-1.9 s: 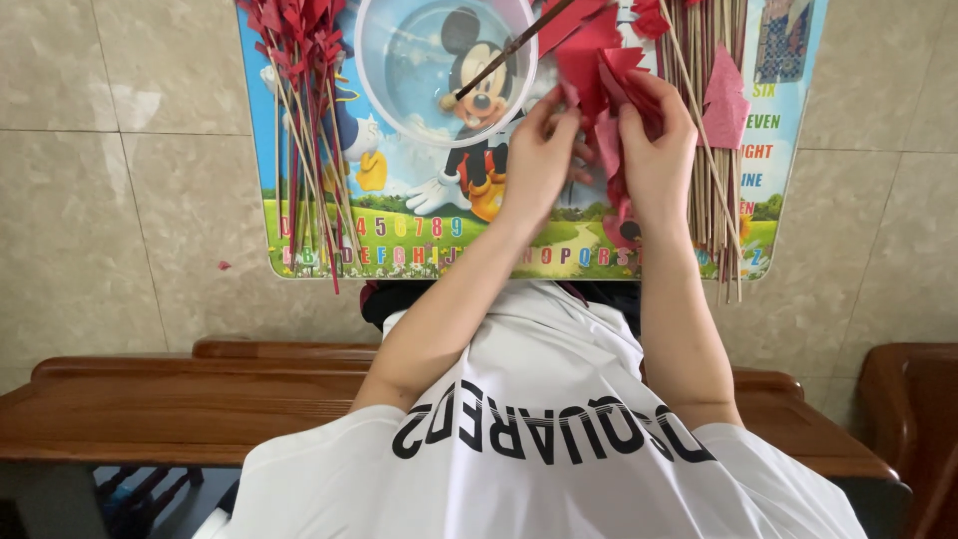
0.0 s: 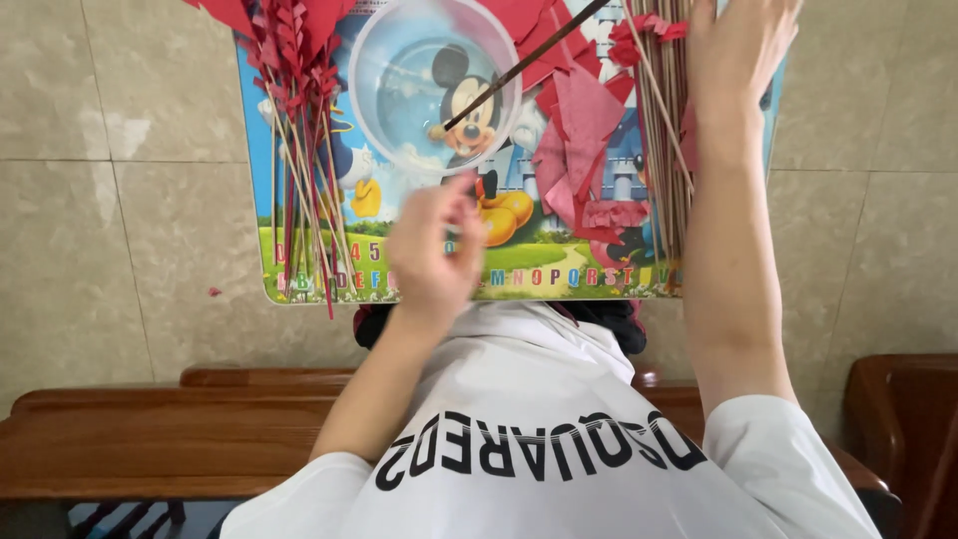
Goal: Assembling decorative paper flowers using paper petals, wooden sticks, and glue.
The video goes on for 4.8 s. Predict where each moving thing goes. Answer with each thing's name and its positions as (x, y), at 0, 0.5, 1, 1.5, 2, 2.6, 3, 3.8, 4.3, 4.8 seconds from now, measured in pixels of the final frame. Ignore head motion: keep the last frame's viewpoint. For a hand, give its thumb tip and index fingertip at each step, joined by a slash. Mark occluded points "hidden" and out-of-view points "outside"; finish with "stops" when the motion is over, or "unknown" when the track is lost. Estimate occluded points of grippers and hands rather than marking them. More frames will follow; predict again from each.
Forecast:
long dark glue brush: (527, 61) (527, 61) (527, 61) (527, 61) (527, 61) (513, 63) (647, 136) (628, 89) (629, 51) (579, 108)
thin wooden stick: hidden hidden (620, 112) (607, 134) (678, 137) (424, 144) (403, 166) (403, 177) (396, 190) (393, 193)
thin red stick: hidden (755, 46) hidden hidden hidden outside stops
left hand: (462, 198)/(463, 172) (374, 164)/(364, 133) (405, 154)/(396, 120) (604, 200)/(588, 197) (606, 188)/(605, 171) (433, 177)/(446, 160) (418, 142)/(438, 132) (419, 158)/(437, 147) (413, 168)/(434, 157) (410, 168)/(428, 157)

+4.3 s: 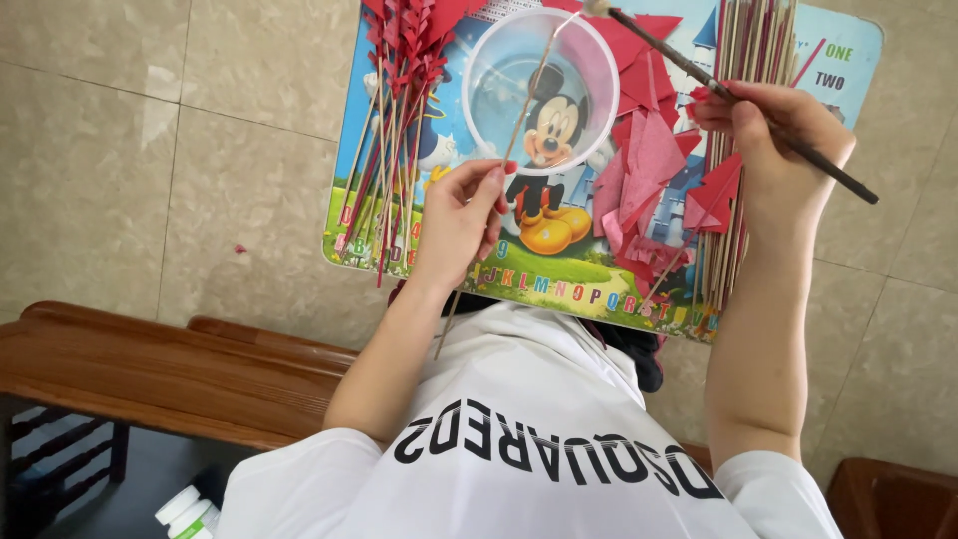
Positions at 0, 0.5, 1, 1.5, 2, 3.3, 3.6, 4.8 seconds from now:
long dark glue brush: (733, 99) (679, 138) (725, 100) (688, 49) stops
thin wooden stick: (500, 180) (494, 184) (501, 179) (537, 179) (868, 192) (839, 244) (756, 261) (728, 227)
large pink triangular paper petal: (653, 156) (653, 156) (653, 156) (653, 156) (660, 142) (700, 140) (708, 96) (779, 104)
left hand: (501, 174)/(517, 171) (496, 174)/(511, 170) (501, 179)/(508, 179) (526, 197)/(537, 193) (689, 197)/(695, 179) (683, 138)/(680, 128) (696, 96)/(696, 76) (720, 132)/(733, 96)
right hand: (744, 107)/(734, 92) (671, 138)/(664, 124) (714, 92)/(704, 86) (690, 123)/(683, 97) (790, 203)/(760, 203) (819, 211)/(788, 208) (740, 224)/(717, 222) (712, 224)/(683, 224)

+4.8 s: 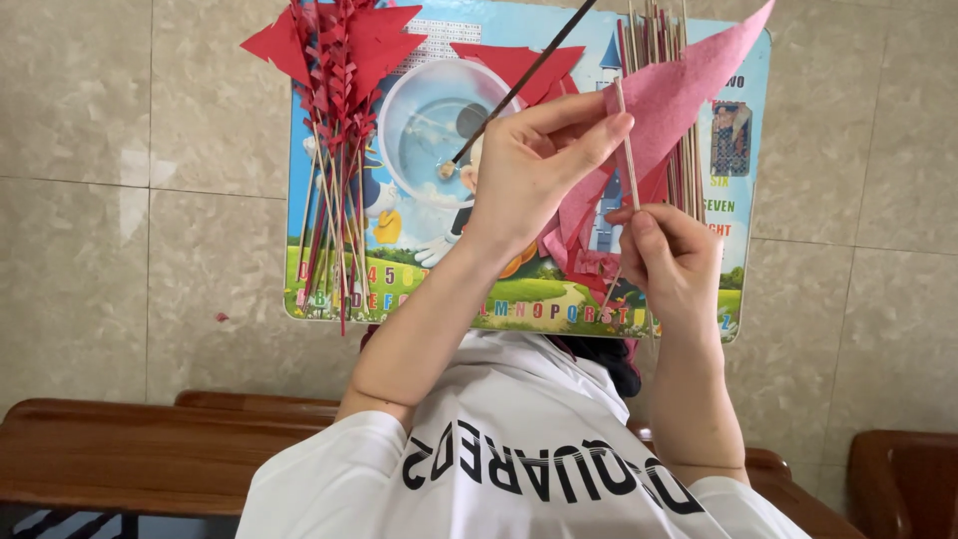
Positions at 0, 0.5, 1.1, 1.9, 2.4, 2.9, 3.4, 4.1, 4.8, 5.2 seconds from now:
thin wooden stick: (639, 217) (635, 218) (634, 216) (632, 205) (631, 208) (633, 212) (628, 220) (647, 199) stops
large pink triangular paper petal: (669, 97) (670, 99) (671, 99) (666, 91) (642, 104) (643, 113) (651, 120) (644, 124) (631, 115) (630, 109)
left hand: (615, 131)/(624, 98) (608, 126)/(617, 100) (607, 123)/(615, 93) (603, 114)/(612, 89) (598, 111)/(604, 86) (592, 122)/(608, 94) (597, 135)/(606, 110) (597, 145)/(600, 122) (584, 142)/(583, 120) (578, 137)/(576, 113)
right hand: (639, 214)/(616, 219) (637, 217)/(614, 221) (635, 216)/(611, 218) (626, 179)/(637, 189) (625, 183)/(640, 192) (633, 193)/(643, 199) (625, 202)/(629, 202) (609, 156)/(632, 138) (598, 170)/(618, 144) (609, 171)/(621, 162)

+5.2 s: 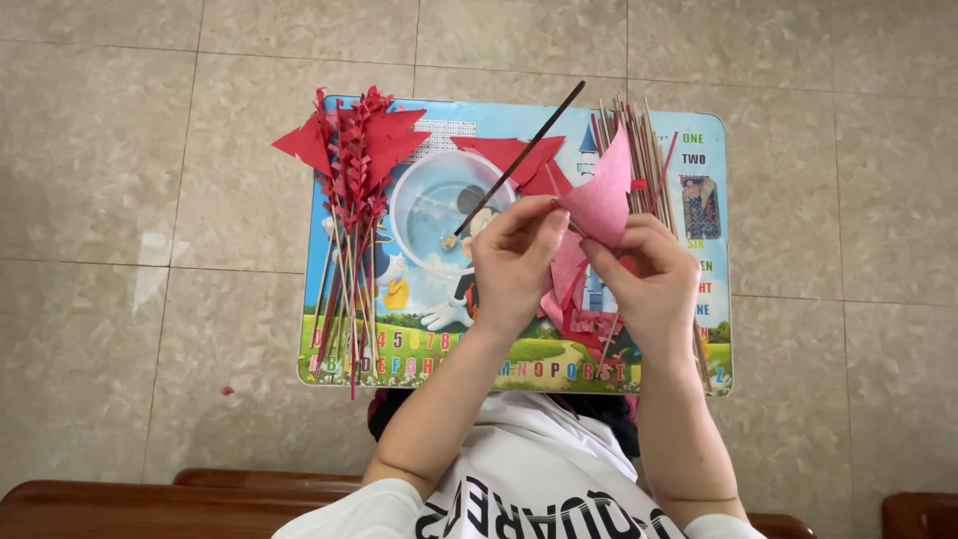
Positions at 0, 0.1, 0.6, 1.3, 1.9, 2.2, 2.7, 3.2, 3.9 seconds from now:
large pink triangular paper petal: (602, 198) (597, 194) (586, 189) (573, 185) (575, 190) (590, 192) (603, 190) (607, 190) (569, 231)
left hand: (560, 221)/(557, 202) (558, 218)/(555, 201) (553, 212)/(550, 196) (542, 208)/(536, 192) (546, 210)/(542, 193) (552, 214)/(547, 196) (557, 215)/(552, 192) (567, 222)/(561, 192) (546, 207)/(549, 188)

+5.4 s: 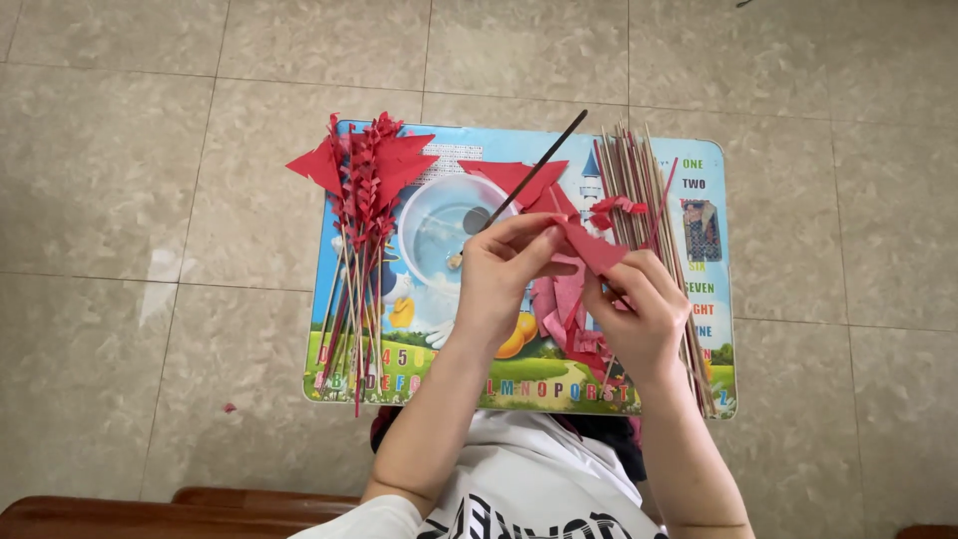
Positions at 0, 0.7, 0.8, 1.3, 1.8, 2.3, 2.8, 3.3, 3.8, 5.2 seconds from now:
thin wooden stick: (626, 307) (619, 302) (616, 303) (613, 300) (612, 300) (612, 299) (612, 297) (611, 297) (612, 298) (587, 280)
large pink triangular paper petal: (594, 249) (610, 231) (611, 230) (606, 220) (608, 220) (613, 218) (602, 217) (600, 215) (594, 213) (546, 184)
left hand: (550, 232)/(559, 218) (566, 247)/(560, 234) (566, 244)/(562, 229) (560, 234)/(559, 230) (561, 237)/(560, 226) (577, 254)/(576, 232) (572, 249)/(567, 232) (566, 249)/(561, 232) (569, 251)/(557, 224) (532, 210)/(521, 187)
right hand: (594, 274)/(600, 262) (585, 279)/(588, 263) (588, 274)/(591, 260) (585, 272)/(585, 262) (584, 273)/(586, 261) (591, 267)/(591, 255) (587, 270)/(591, 258) (585, 269)/(590, 261) (584, 269)/(594, 271) (569, 270)/(567, 259)

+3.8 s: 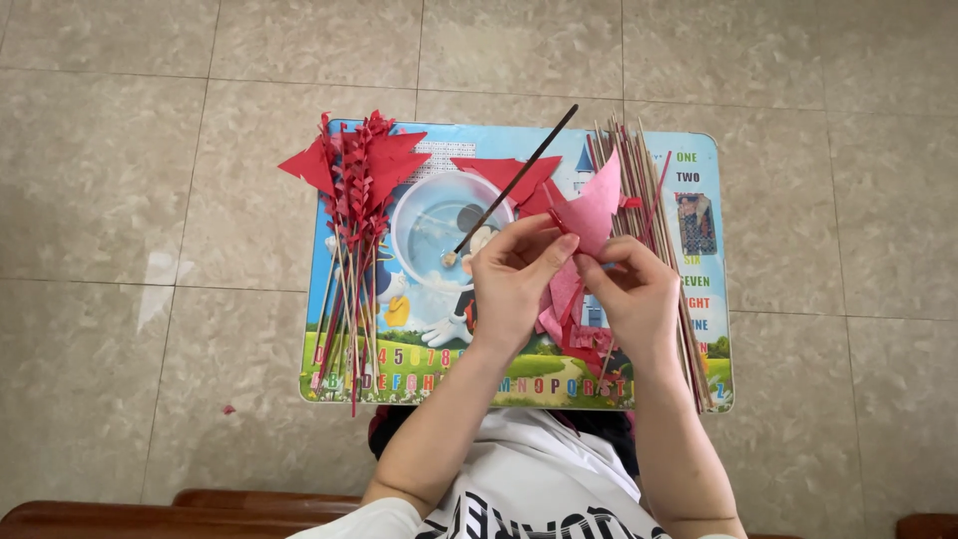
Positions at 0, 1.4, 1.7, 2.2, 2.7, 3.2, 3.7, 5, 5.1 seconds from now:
thin wooden stick: (611, 292) (586, 275) (581, 275) (579, 278) (577, 279) (595, 285) (594, 291) stops
large pink triangular paper petal: (591, 208) (542, 180) (533, 181) (533, 183) (534, 181) (560, 201) (566, 210) (555, 203) (548, 204)
left hand: (566, 246)/(555, 219) (528, 206)/(518, 184) (516, 200)/(507, 179) (518, 201)/(514, 180) (519, 204)/(517, 182) (546, 229)/(538, 208) (534, 223)/(536, 217) (543, 237)/(537, 227) (537, 236)/(532, 226)
right hand: (582, 264)/(592, 266) (568, 265)/(565, 255) (565, 265)/(562, 259) (566, 267)/(562, 261) (566, 268)/(561, 262) (557, 260)/(560, 248) (559, 265)/(564, 276) (560, 265)/(562, 253) (560, 265)/(560, 259)

